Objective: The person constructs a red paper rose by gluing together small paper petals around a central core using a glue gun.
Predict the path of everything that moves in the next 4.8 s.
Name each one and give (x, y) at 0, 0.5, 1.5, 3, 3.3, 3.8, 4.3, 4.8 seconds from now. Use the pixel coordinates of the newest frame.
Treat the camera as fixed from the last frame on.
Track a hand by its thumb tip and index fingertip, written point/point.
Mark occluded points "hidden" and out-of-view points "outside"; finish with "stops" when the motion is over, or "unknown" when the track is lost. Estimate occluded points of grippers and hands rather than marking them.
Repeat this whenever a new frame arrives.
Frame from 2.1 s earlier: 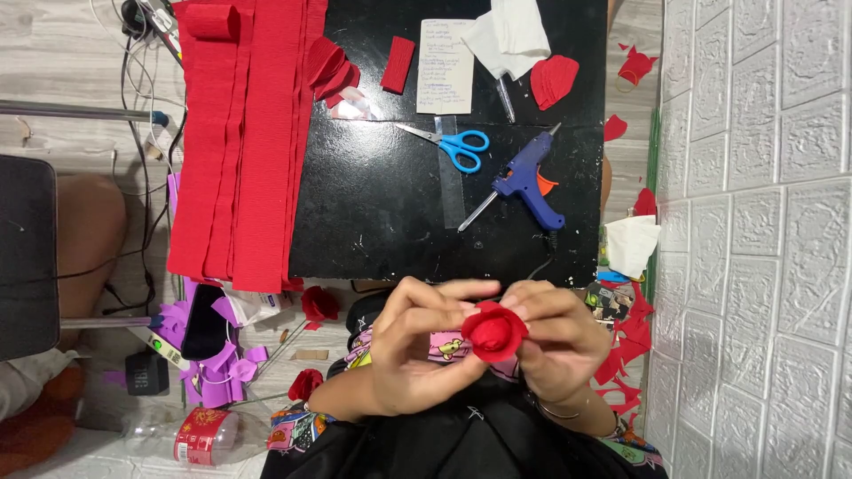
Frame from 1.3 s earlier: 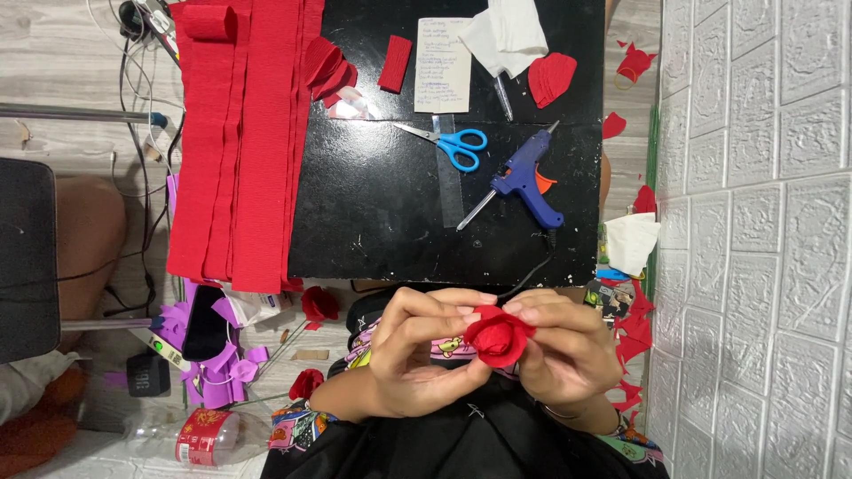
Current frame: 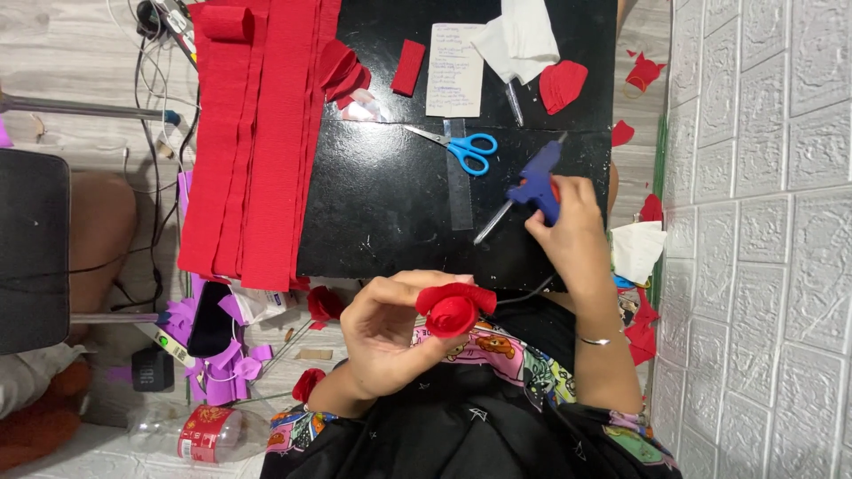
red paper rose: (453, 310) (435, 302) (431, 326) (408, 316) (378, 332) (430, 351) (440, 359) (441, 354)
blue hot glue gun: (537, 184) (575, 404) (539, 392) (560, 305) (517, 212) (520, 204) stops
left hand: (460, 338)/(426, 303) (443, 326)/(413, 297) (438, 354)/(419, 311) (411, 340)/(393, 303) (390, 364)/(361, 320) (439, 367)/(411, 336) (447, 374)/(419, 340) (446, 368)/(419, 336)
right hand: (541, 214)/(549, 178) (554, 406)/(557, 374) (511, 389)/(527, 361) (540, 310)/(555, 286) (520, 242)/(535, 212) (482, 363)/(494, 330) (483, 355)/(497, 340) (472, 367)/(495, 348)

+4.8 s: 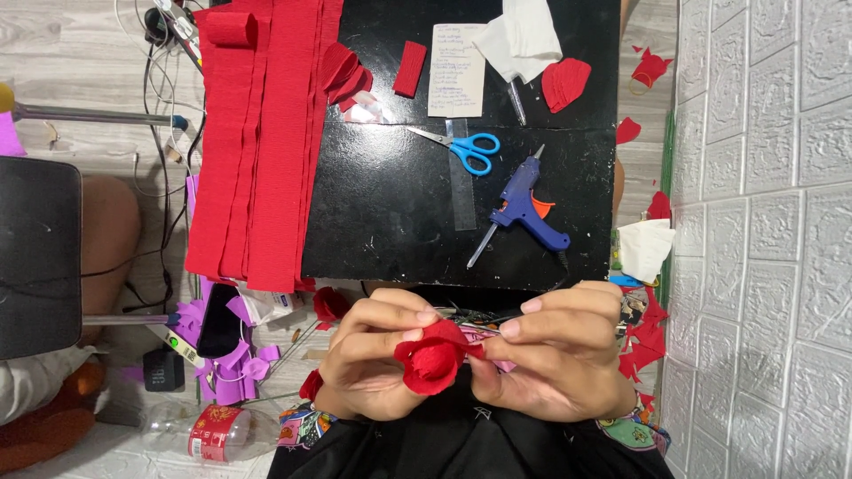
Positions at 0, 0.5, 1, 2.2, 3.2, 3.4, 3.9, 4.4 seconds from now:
red paper rose: (434, 357) (437, 352) (425, 327) (415, 337) (460, 339) (464, 347) (455, 338) (491, 364)
left hand: (440, 371)/(412, 339) (443, 368)/(416, 338) (436, 348)/(403, 321) (422, 367)/(407, 321) (443, 368)/(428, 334) (446, 374)/(429, 339) (443, 363)/(429, 327) (479, 381)/(460, 346)
right hand: (466, 370)/(490, 350) (469, 368)/(490, 351) (469, 369)/(458, 336) (431, 408)/(462, 347) (461, 356)/(497, 352) (468, 374)/(493, 324) (466, 367)/(525, 313) (500, 383)/(529, 337)

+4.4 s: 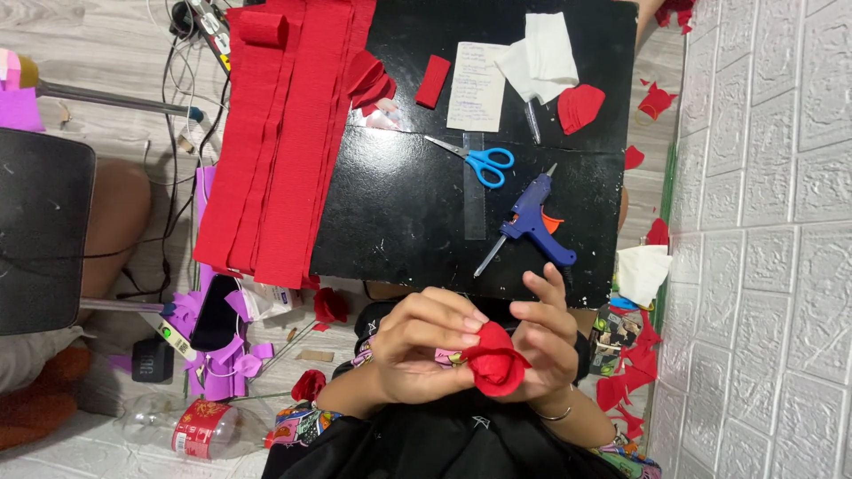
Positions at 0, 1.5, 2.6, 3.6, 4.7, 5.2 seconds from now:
red paper rose: (495, 361) (462, 261) (526, 323) (532, 299) (520, 215) (528, 222)
blue hot glue gun: (531, 216) (596, 228) (629, 318) (638, 303) (529, 333) (524, 330)
left hand: (484, 375)/(468, 340) (476, 288)/(438, 254) (519, 353)/(512, 293) (521, 332)/(501, 280) (510, 259)/(515, 236) (512, 264)/(521, 235)
right hand: (501, 381)/(533, 337) (568, 246)/(590, 225) (543, 336)/(583, 306) (548, 308)/(588, 302) (503, 331)/(530, 318) (499, 324)/(533, 325)

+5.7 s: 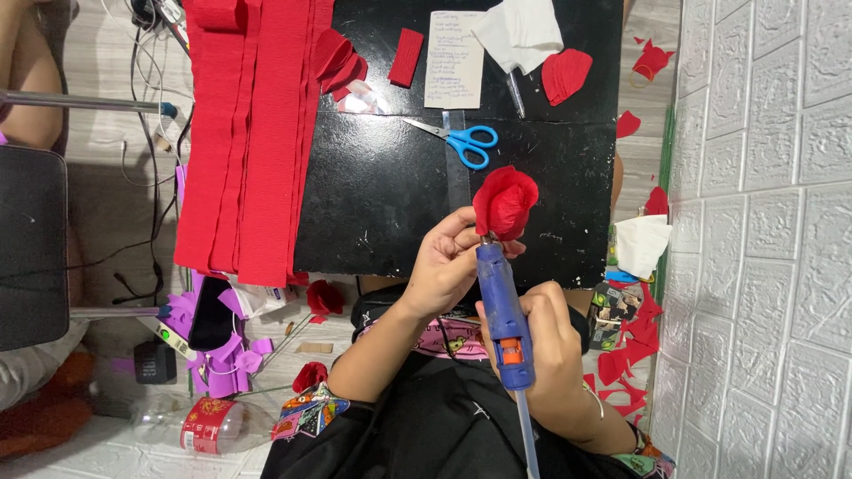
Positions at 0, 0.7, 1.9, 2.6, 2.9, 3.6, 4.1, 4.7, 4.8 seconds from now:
red paper rose: (505, 202) (508, 205) (532, 236) stops
blue hot glue gun: (503, 315) (506, 318) (641, 273) (618, 258) (619, 258) (614, 256) (609, 255) stops
left hand: (489, 249)/(496, 217) (492, 250)/(500, 217) (509, 268)/(506, 231) (496, 261)/(485, 246) (497, 256)/(490, 254) (496, 257)/(490, 257) (498, 260)/(491, 260) stops
right hand: (476, 311)/(515, 315) (477, 313)/(509, 323) (551, 263)/(593, 275) (520, 268)/(562, 272) (515, 274)/(564, 264) (517, 266)/(556, 260) (510, 268)/(550, 251) stops

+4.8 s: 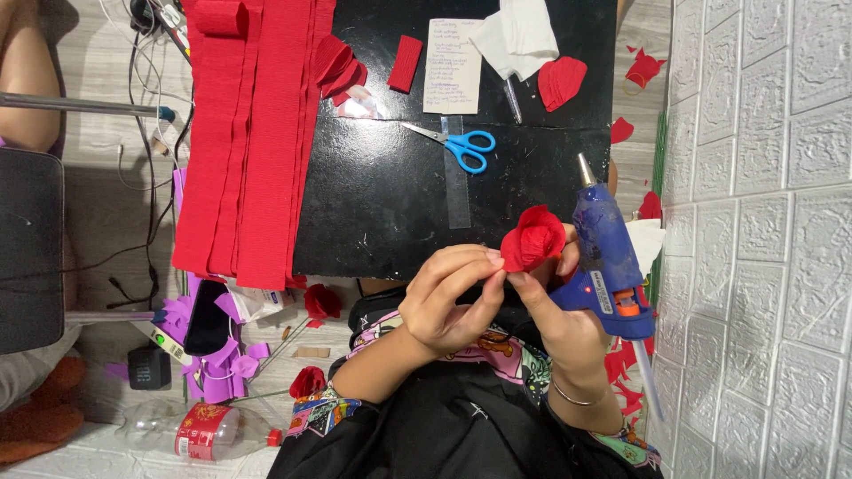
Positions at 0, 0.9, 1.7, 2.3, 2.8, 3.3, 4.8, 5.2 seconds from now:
red paper rose: (532, 239) (538, 246) (500, 357) (534, 294) (514, 245) (512, 246) (490, 259) (484, 263)
blue hot glue gun: (607, 257) (617, 265) (589, 366) (618, 294) (618, 367) (560, 371) (512, 387) (508, 388)
left hand: (506, 263)/(496, 262) (505, 276)/(489, 259) (468, 342)/(487, 323) (497, 316)/(494, 278) (475, 276)/(469, 246) (475, 279)/(463, 252) (465, 285)/(460, 262) (465, 287)/(457, 264)
right hand: (508, 271)/(549, 249) (516, 268)/(572, 272) (488, 367)/(545, 359) (534, 304)/(550, 292) (586, 393)/(603, 320) (530, 387)/(521, 364) (475, 388)/(512, 360) (475, 391)/(514, 367)

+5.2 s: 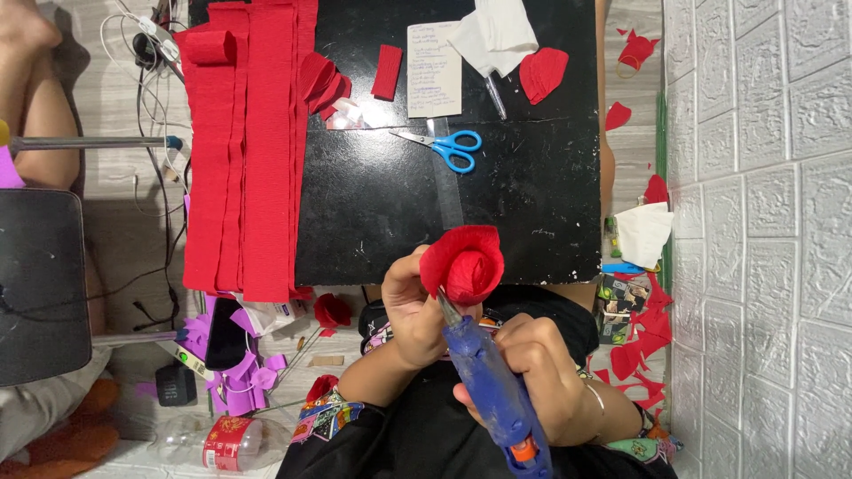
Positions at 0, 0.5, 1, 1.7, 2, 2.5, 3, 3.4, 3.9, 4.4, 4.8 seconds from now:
red paper rose: (463, 267) (464, 266) (467, 263) (449, 240) (433, 234) (427, 288) (456, 288) (463, 271) (464, 265) (468, 264) (477, 274)
blue hot glue gun: (493, 391) (495, 390) (500, 394) (545, 383) (577, 227) (520, 182) (513, 191) stops
left hand: (446, 292)/(437, 270) (448, 289)/(437, 270) (443, 284)/(418, 260) (434, 276)/(407, 253) (419, 271)/(387, 230) (408, 302)/(391, 271) (436, 309)/(418, 270) (446, 297)/(429, 264) (452, 289)/(433, 258) (451, 290)/(436, 260) (425, 319)/(442, 258)
right hand: (458, 395)/(498, 369) (458, 394)/(502, 371) (463, 402)/(494, 370) (509, 396)/(520, 377) (552, 244)/(569, 238) (509, 211)/(536, 186) (442, 375)/(474, 253) (447, 309)/(463, 257) (506, 288)/(467, 252) (479, 300)/(478, 243) (481, 310)/(492, 251)

